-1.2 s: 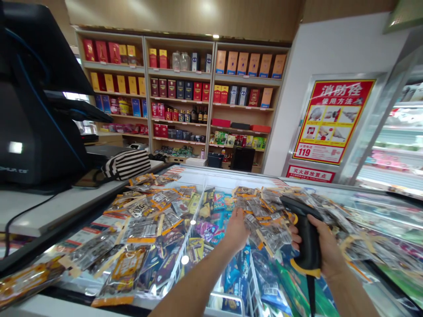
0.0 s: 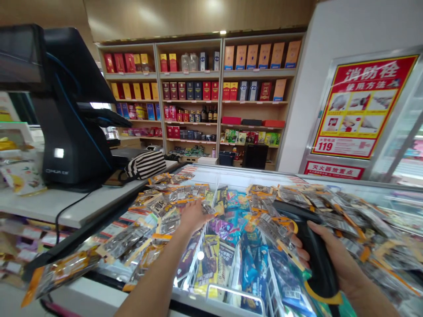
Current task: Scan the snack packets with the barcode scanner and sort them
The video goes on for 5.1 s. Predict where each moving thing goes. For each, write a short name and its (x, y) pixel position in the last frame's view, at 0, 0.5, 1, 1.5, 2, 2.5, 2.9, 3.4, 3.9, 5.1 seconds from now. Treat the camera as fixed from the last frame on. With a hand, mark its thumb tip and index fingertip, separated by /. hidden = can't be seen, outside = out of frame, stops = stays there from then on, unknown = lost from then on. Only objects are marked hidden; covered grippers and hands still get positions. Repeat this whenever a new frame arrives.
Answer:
black and yellow barcode scanner: (315, 250) (299, 257) (296, 258) (325, 236) (304, 241) (284, 234) (272, 246) (297, 232) (313, 222) (288, 240)
orange-edged clear snack packet: (206, 210) (211, 203) (213, 201) (253, 210) hidden hidden hidden hidden hidden hidden
orange-edged clear snack packet: (167, 225) (167, 225) (167, 225) (167, 225) (177, 217) (202, 201) (201, 198) (204, 201) (251, 209) (250, 217)
orange-edged packet of golden snacks: (147, 262) (147, 262) (147, 262) (147, 262) (147, 262) (147, 262) (147, 262) (147, 262) (147, 262) (210, 198)
left hand: (211, 215)/(202, 201) (209, 203)/(205, 196) (212, 201)/(209, 194) (253, 213)/(249, 206) (185, 216)/(182, 212) (203, 196)/(201, 197) (199, 192)/(198, 191) (202, 194)/(202, 193) (254, 212)/(249, 201) (208, 190)/(208, 190)
right hand: (304, 224)/(296, 232) (287, 232)/(279, 240) (284, 232)/(275, 239) (321, 218)/(310, 220) (297, 219)/(288, 226) (274, 209)/(263, 215) (262, 222)/(254, 234) (289, 210)/(279, 215) (308, 204)/(295, 203) (278, 214)/(269, 221)

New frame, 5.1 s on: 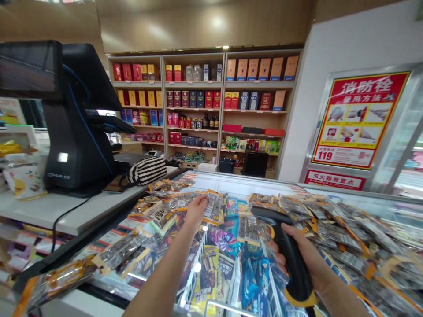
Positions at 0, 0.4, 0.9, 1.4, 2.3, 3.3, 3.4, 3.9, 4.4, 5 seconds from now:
black and yellow barcode scanner: (291, 254) (276, 258) (284, 256) (316, 235) (303, 243) (299, 241) (299, 242) (285, 258) (302, 245) (314, 234)
orange-edged packet of golden snacks: (211, 207) (212, 211) (220, 210) (237, 213) hidden hidden hidden hidden hidden hidden
long orange-edged packet of golden snacks: (59, 280) (59, 280) (59, 280) (59, 280) (85, 264) hidden hidden hidden hidden hidden
beige-edged packet of dark snacks: (120, 250) (120, 250) (120, 250) (120, 250) (134, 240) hidden hidden hidden hidden hidden
orange-edged clear snack packet: hidden hidden hidden hidden hidden (216, 210) (221, 206) hidden hidden (264, 213)
left hand: (209, 198)/(209, 197) (208, 203)/(210, 201) (215, 201)/(216, 199) (240, 213)/(237, 209) (133, 252)/(139, 236) (222, 203)/(219, 197) (223, 202)/(219, 199) unknown
right hand: (280, 226)/(271, 232) (267, 232)/(257, 238) (276, 229)/(266, 239) (314, 216)/(300, 214) (296, 222)/(287, 223) (293, 220)/(284, 224) (293, 221)/(283, 225) (276, 231)/(265, 239) (295, 221)/(284, 225) (312, 217)/(300, 216)

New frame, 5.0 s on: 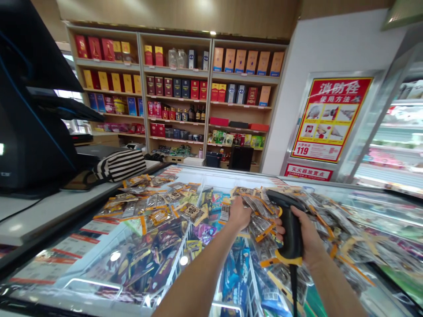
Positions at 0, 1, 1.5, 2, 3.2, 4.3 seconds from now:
black and yellow barcode scanner: (290, 225) (274, 240) (264, 244) (256, 255) (279, 232) (264, 252)
orange-edged clear snack packet: hidden (189, 194) (202, 198) (198, 198) (234, 207) hidden
left hand: (249, 203)/(245, 198) (190, 194)/(189, 193) (194, 197)/(196, 196) (198, 198)/(198, 195) (235, 205)/(231, 200) (190, 195)/(193, 195)
right hand: (289, 209)/(279, 209) (268, 216)/(259, 221) (260, 220)/(249, 225) (248, 225)/(237, 232) (277, 212)/(267, 216) (257, 225)/(247, 234)

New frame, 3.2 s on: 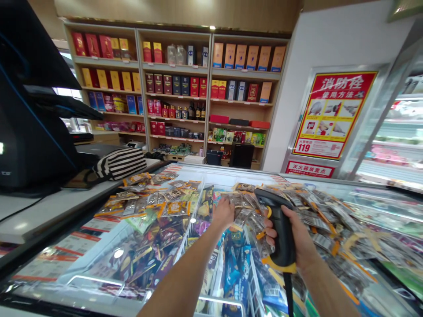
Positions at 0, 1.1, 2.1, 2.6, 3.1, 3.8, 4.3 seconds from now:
black and yellow barcode scanner: (281, 229) (266, 249) (286, 230) (282, 232) (275, 236) (261, 251) (262, 252)
orange-edged clear snack packet: hidden (189, 205) (205, 206) (241, 231) stops
orange-edged clear snack packet: hidden hidden hidden hidden (167, 193) (191, 193) (192, 194)
left hand: (236, 202)/(232, 198) (190, 192)/(194, 192) (199, 192)/(202, 192) (240, 203)/(234, 196) (184, 191)/(181, 187) (189, 193)/(191, 191) (188, 193)/(191, 192)
right hand: (279, 209)/(269, 213) (258, 222)/(248, 231) (280, 210)/(271, 214) (279, 210)/(268, 214) (270, 213)/(261, 219) (254, 224)/(245, 231) (255, 223)/(246, 233)

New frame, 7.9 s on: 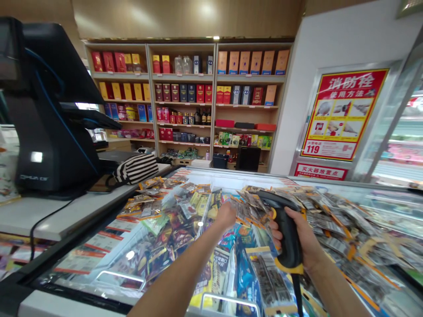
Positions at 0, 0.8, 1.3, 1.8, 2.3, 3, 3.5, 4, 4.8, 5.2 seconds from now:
black and yellow barcode scanner: (288, 231) (283, 228) (274, 243) (270, 245) (271, 246) (284, 231) (287, 229) (288, 230) (279, 238) (275, 247)
orange-edged clear snack packet: hidden (198, 187) (180, 208) (206, 202) (208, 201) (225, 206) (242, 211) (223, 268) stops
orange-edged clear snack packet: hidden hidden hidden hidden hidden hidden hidden hidden (187, 201) (213, 200)
left hand: (234, 204)/(231, 201) (208, 190)/(205, 186) (183, 209)/(179, 206) (205, 204)/(203, 203) (206, 206)/(205, 206) unknown
right hand: (282, 211)/(274, 216) (279, 213)/(270, 221) (267, 218)/(260, 230) (264, 219)/(257, 232) (265, 220)/(256, 229) (281, 211)/(273, 216) (284, 211)/(275, 217) (285, 211)/(275, 216) (275, 216)/(264, 221) (267, 221)/(260, 238)

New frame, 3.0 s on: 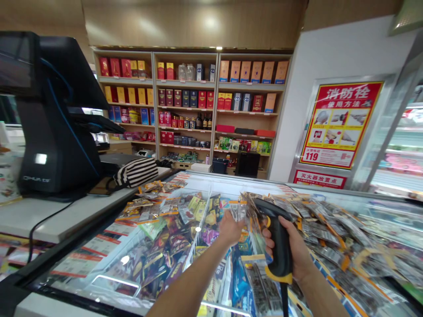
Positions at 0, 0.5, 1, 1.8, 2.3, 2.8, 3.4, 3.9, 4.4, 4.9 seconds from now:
black and yellow barcode scanner: (279, 240) (282, 237) (283, 238) (274, 246) (269, 255) (281, 242) (289, 237) (282, 236) (275, 235) (269, 234)
orange-edged clear snack packet: (223, 212) (239, 218) (218, 275) (218, 275) (218, 275) (218, 275) (242, 261) hidden hidden hidden
orange-edged clear snack packet: hidden hidden hidden (185, 206) (211, 206) (206, 206) (227, 225) hidden hidden hidden
orange-edged clear snack packet: hidden hidden hidden hidden hidden hidden hidden hidden (176, 184) (179, 212)
right hand: (277, 219)/(268, 223) (279, 219)/(271, 225) (280, 219)/(270, 224) (270, 224)/(260, 229) (263, 228)/(255, 246) (277, 221)/(265, 223) (289, 219)/(276, 219) unknown

